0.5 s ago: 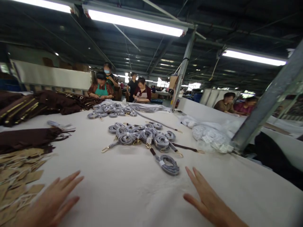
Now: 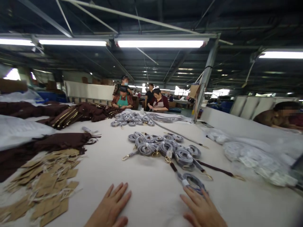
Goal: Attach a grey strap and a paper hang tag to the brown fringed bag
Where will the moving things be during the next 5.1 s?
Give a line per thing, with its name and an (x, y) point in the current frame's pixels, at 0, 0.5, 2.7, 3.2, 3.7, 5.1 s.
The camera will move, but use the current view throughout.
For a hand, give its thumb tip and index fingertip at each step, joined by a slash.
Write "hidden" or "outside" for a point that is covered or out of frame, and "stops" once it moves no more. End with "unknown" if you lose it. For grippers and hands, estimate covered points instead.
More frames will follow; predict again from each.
coiled grey strap with gold clasp: (192, 182) (192, 182) (151, 160) (112, 180) (110, 185) (117, 168)
right hand: (183, 217)/(178, 202) (178, 191)/(172, 195) (150, 144)/(156, 147) (113, 167)/(115, 171) (112, 164)/(115, 171) (105, 174)/(112, 166)

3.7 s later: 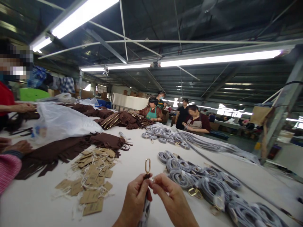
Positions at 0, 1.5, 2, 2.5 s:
coiled grey strap with gold clasp: (145, 207) (154, 189) (173, 184) hidden
right hand: (151, 183)/(152, 192) (143, 191)/(149, 184) unknown

